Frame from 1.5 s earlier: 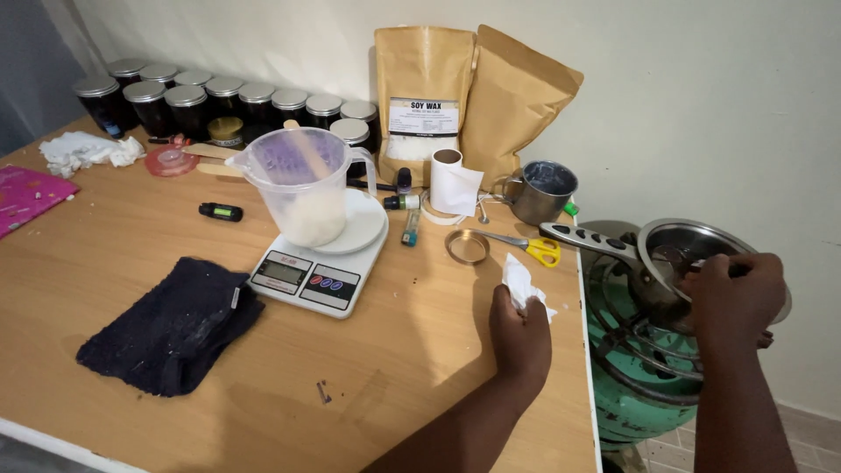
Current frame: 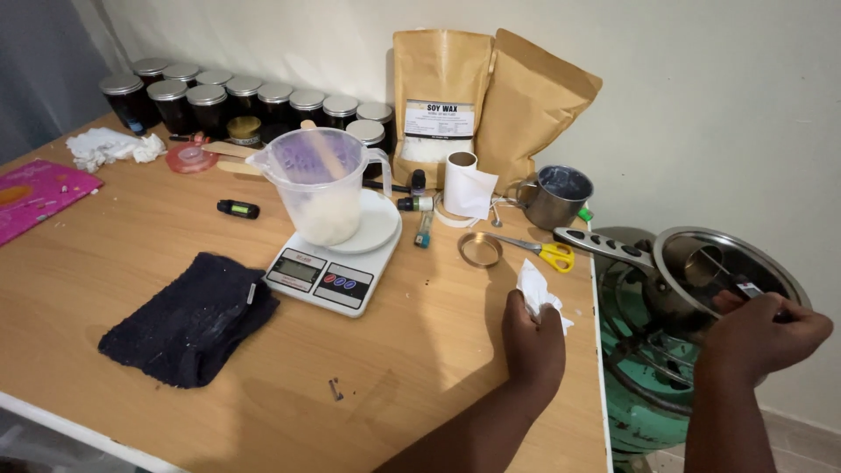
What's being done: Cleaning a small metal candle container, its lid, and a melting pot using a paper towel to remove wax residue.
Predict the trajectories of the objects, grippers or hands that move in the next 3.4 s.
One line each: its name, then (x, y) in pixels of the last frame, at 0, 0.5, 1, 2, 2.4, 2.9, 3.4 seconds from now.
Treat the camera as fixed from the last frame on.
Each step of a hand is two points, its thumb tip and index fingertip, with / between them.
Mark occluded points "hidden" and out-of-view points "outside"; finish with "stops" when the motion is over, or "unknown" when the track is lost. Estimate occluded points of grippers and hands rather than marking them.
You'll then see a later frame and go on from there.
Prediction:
small round metal candle tin: (703, 265) (706, 261) (692, 250) (693, 246) (702, 240) (736, 219) (754, 204)
black digital probe thermometer: (746, 288) (746, 293) (748, 299) (757, 311) (762, 313) (781, 306) (797, 299)
right hand: (773, 307)/(780, 307) (774, 317)/(780, 313) (772, 323)/(780, 324) (774, 338)/(789, 340) (772, 341)/(791, 346) (785, 333)/(806, 339) (804, 327)/(820, 335)

